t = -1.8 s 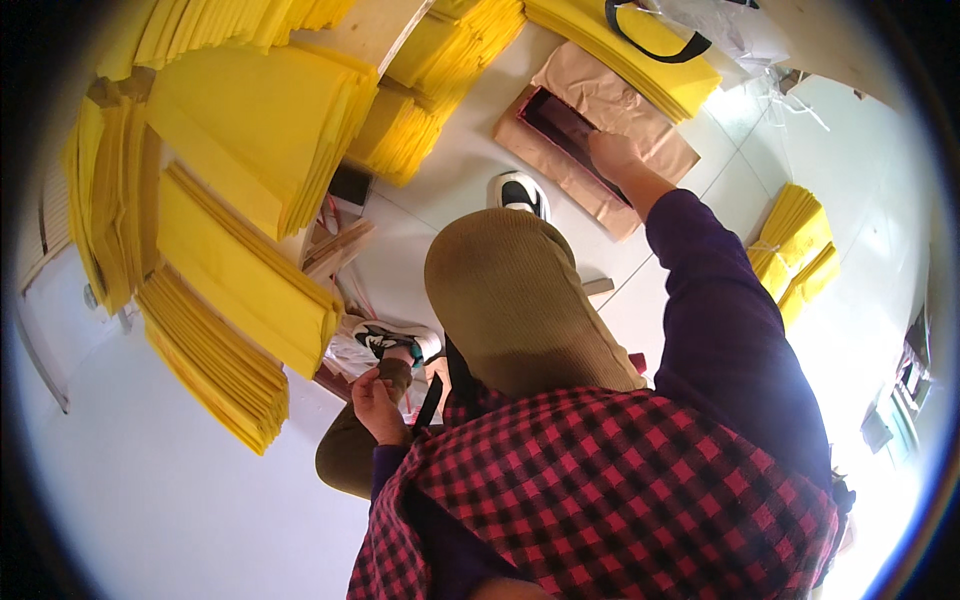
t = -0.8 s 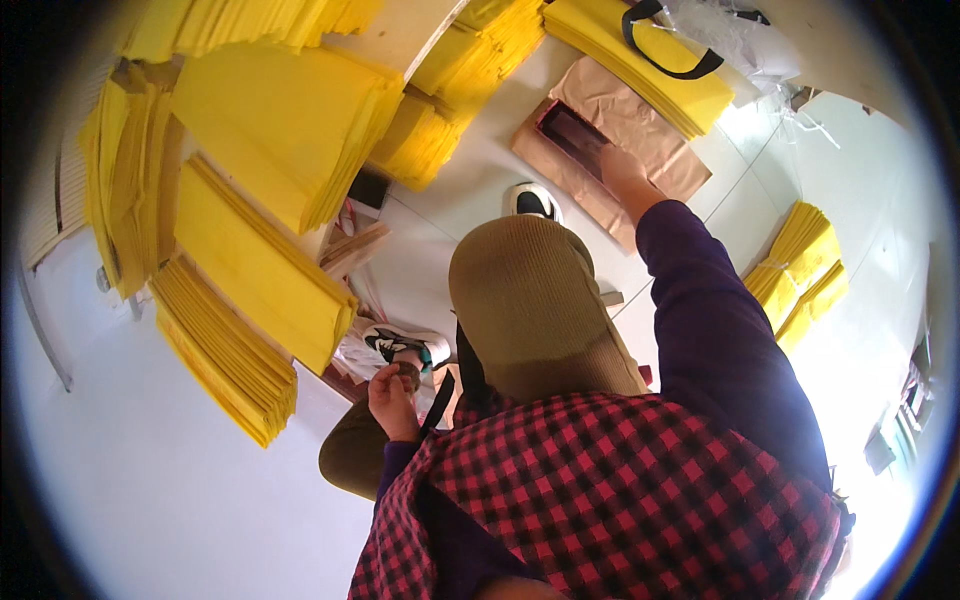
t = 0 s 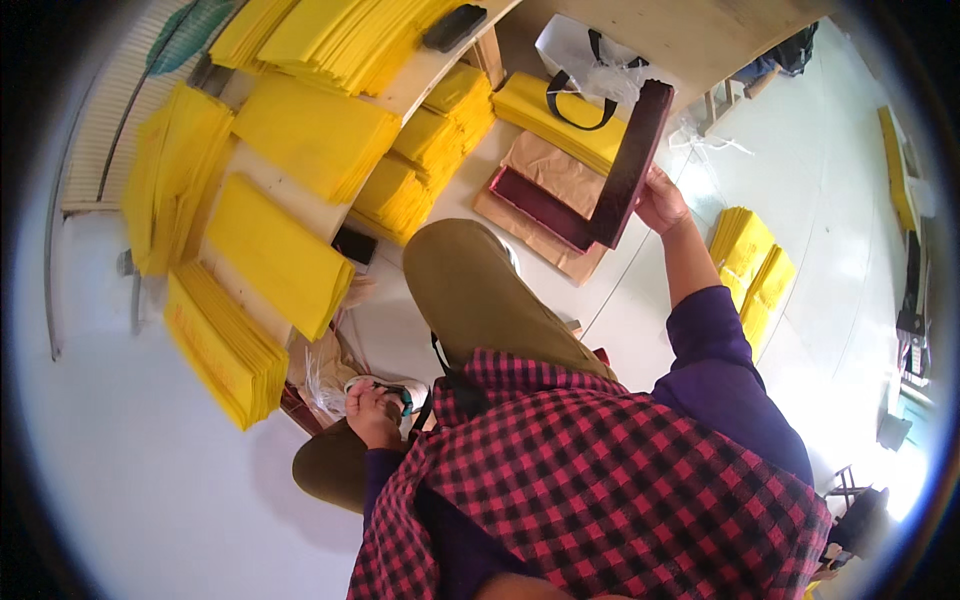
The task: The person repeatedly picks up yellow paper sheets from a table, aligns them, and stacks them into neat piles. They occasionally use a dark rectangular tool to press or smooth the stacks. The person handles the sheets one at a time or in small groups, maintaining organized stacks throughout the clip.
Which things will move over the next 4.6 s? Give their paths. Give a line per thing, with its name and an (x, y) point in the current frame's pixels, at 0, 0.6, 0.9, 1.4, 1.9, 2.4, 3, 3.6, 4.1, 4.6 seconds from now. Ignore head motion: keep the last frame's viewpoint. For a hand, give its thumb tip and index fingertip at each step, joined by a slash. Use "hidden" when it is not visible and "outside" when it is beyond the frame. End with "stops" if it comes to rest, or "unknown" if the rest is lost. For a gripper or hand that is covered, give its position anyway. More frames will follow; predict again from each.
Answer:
long dark red wooden stamp: (633, 162) (656, 76) (434, 72) (245, 241) (271, 230) (275, 228) (273, 238) (281, 242) (270, 232) (319, 202)
left hand: (366, 388)/(362, 380) (330, 386)/(329, 375) (325, 330)/(337, 319) (325, 300)/(333, 290) (327, 303)/(334, 293) (323, 308)/(330, 298) (323, 310)/(331, 301) (327, 311)/(334, 302) (324, 309)/(331, 299) (327, 331)/(307, 331)
right hand: (646, 169)/(631, 159) (683, 85)/(640, 64) (461, 48)/(408, 60) (225, 231)/(245, 225) (254, 235)/(271, 207) (258, 234)/(271, 204) (256, 242)/(270, 215) (264, 247)/(279, 225) (251, 234)/(268, 211) (315, 191)/(329, 195)

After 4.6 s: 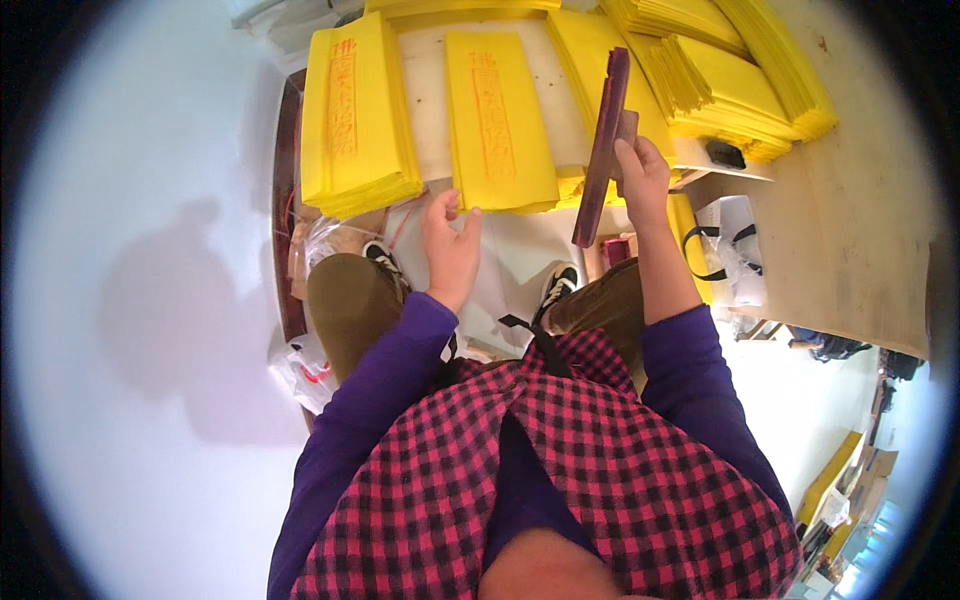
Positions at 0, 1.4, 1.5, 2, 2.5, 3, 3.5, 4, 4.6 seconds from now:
long dark red wooden stamp: (605, 145) (628, 165) (628, 166) (619, 165) (606, 167) (607, 168) (602, 171) (598, 177) (606, 189)
folded yellow sheet: (498, 120) (501, 90) (490, 79) (311, 54) (336, 107) (341, 97) (343, 105) (350, 107) (362, 113)
left hand: (476, 214)/(456, 194) (465, 106)/(472, 89) (450, 93)/(459, 71) (272, 106)/(282, 74) (303, 142)/(311, 120) (309, 140)/(293, 108) (316, 139)/(307, 117) (310, 126)/(313, 117) (310, 63)/(316, 70)
right hand: (616, 139)/(614, 150) (636, 172)/(635, 176) (637, 172)/(636, 176) (627, 171)/(625, 175) (614, 172)/(614, 177) (615, 174)/(616, 178) (609, 176)/(609, 178) (604, 179)/(605, 183) (614, 199)/(613, 200)

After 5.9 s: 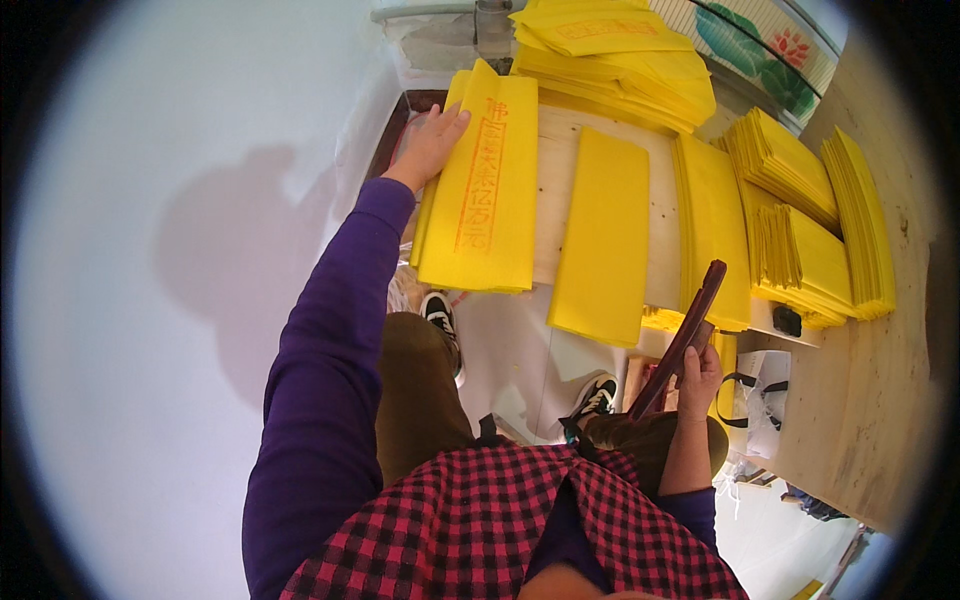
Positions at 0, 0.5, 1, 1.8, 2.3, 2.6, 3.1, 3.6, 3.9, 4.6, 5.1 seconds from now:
left hand: (467, 118)/(458, 103) (471, 118)/(450, 95) (460, 116)/(432, 100) (451, 125)/(451, 130) (444, 122)/(445, 127) (446, 122)/(444, 124) (445, 119)/(442, 120) (414, 143)/(412, 130) (403, 239)/(394, 240) (406, 238)/(401, 245) (395, 174)/(390, 167)

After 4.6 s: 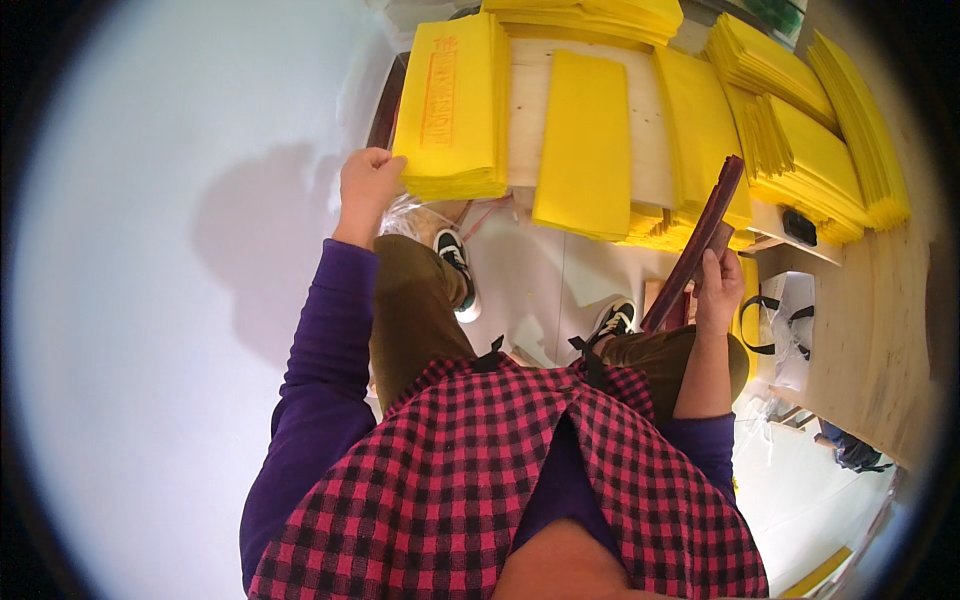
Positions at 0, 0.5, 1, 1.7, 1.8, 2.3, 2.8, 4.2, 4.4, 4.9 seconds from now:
long dark red wooden stamp: (699, 244) (696, 245) (694, 247) (694, 229) (694, 217) (636, 136) (609, 125) stops
left hand: (396, 163)/(393, 170) (377, 107)/(378, 108) (409, 63)/(429, 79) (517, 245)/(522, 242) (537, 224)/(541, 223) (570, 203)/(575, 199) (579, 204)/(582, 202) stops
right hand: (707, 252)/(704, 253) (703, 252)/(702, 250) (702, 256)/(699, 254) (705, 233)/(700, 234) (706, 217)/(703, 222) (635, 121)/(652, 133) (604, 110)/(621, 112) (592, 111)/(609, 120) stops

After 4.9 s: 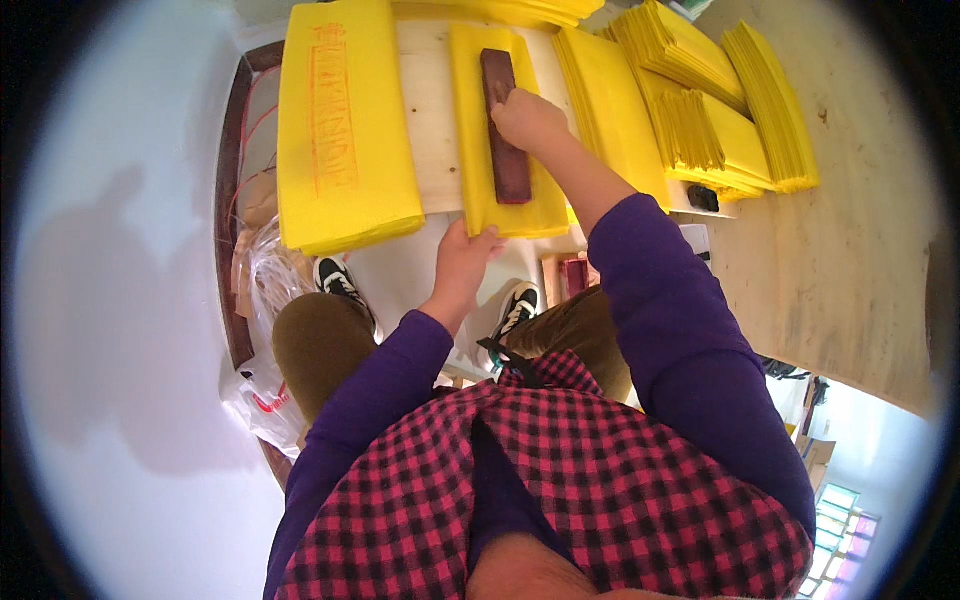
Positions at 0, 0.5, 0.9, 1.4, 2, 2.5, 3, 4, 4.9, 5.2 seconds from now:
long dark red wooden stamp: (506, 124) (584, 119) (624, 190) (644, 206) (653, 218) (652, 218) (656, 215) (657, 211) (639, 209) (640, 210)
folded yellow sheet: (506, 129) (506, 129) (506, 129) (511, 138) (510, 135) (510, 131) (506, 128) outside (341, 95) (329, 97)
left hand: (492, 226)/(493, 219) (482, 227)/(477, 219) (469, 233)/(452, 220) (464, 198)/(455, 197) (470, 199)/(470, 194) (462, 179)/(466, 173) (473, 167)/(465, 150) unknown
right hand: (500, 111)/(510, 113) (603, 108)/(590, 117) (640, 192)/(625, 196) (658, 212)/(646, 212) (669, 218)/(655, 217) (669, 218)/(655, 215) (670, 219)/(656, 220) (670, 217)/(658, 217) (654, 215)/(641, 215) (655, 215)/(642, 217)

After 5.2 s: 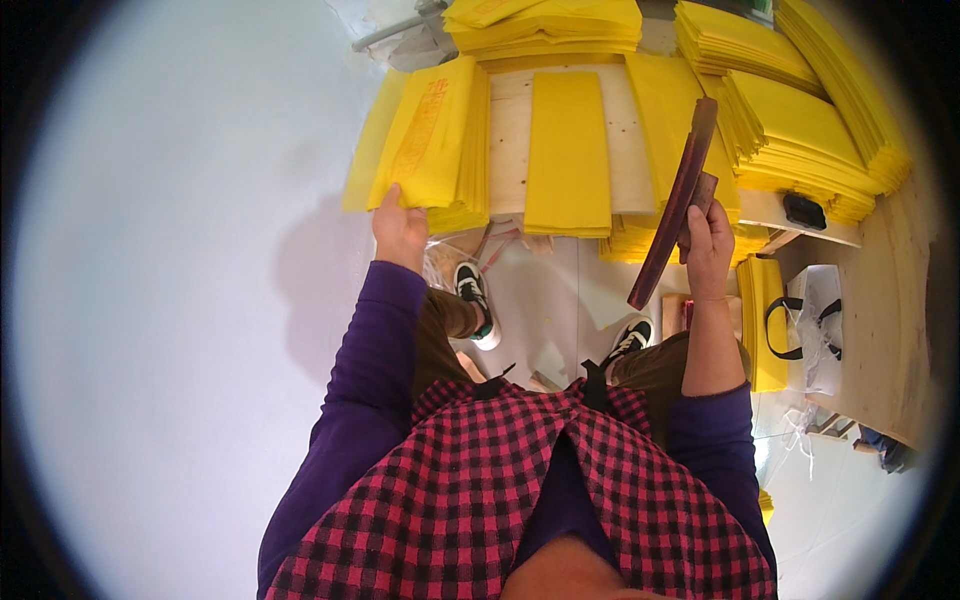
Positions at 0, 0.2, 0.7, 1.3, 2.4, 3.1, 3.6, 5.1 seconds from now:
long dark red wooden stamp: (679, 202) (679, 202) (677, 202) (678, 204) (667, 203) (609, 141) (589, 140) (608, 113)
left hand: (394, 184)/(392, 174) (398, 186)/(396, 175) (406, 179)/(405, 170) (359, 200)/(362, 208) (464, 219)/(463, 200) (546, 214)/(559, 222) (556, 219)/(570, 224) (560, 227)/(564, 223)
right hand: (694, 205)/(687, 212) (693, 206)/(686, 211) (691, 206)/(684, 211) (692, 207)/(685, 211) (679, 204)/(676, 211) (601, 124)/(624, 130) (577, 125)/(599, 127) (599, 95)/(625, 106)

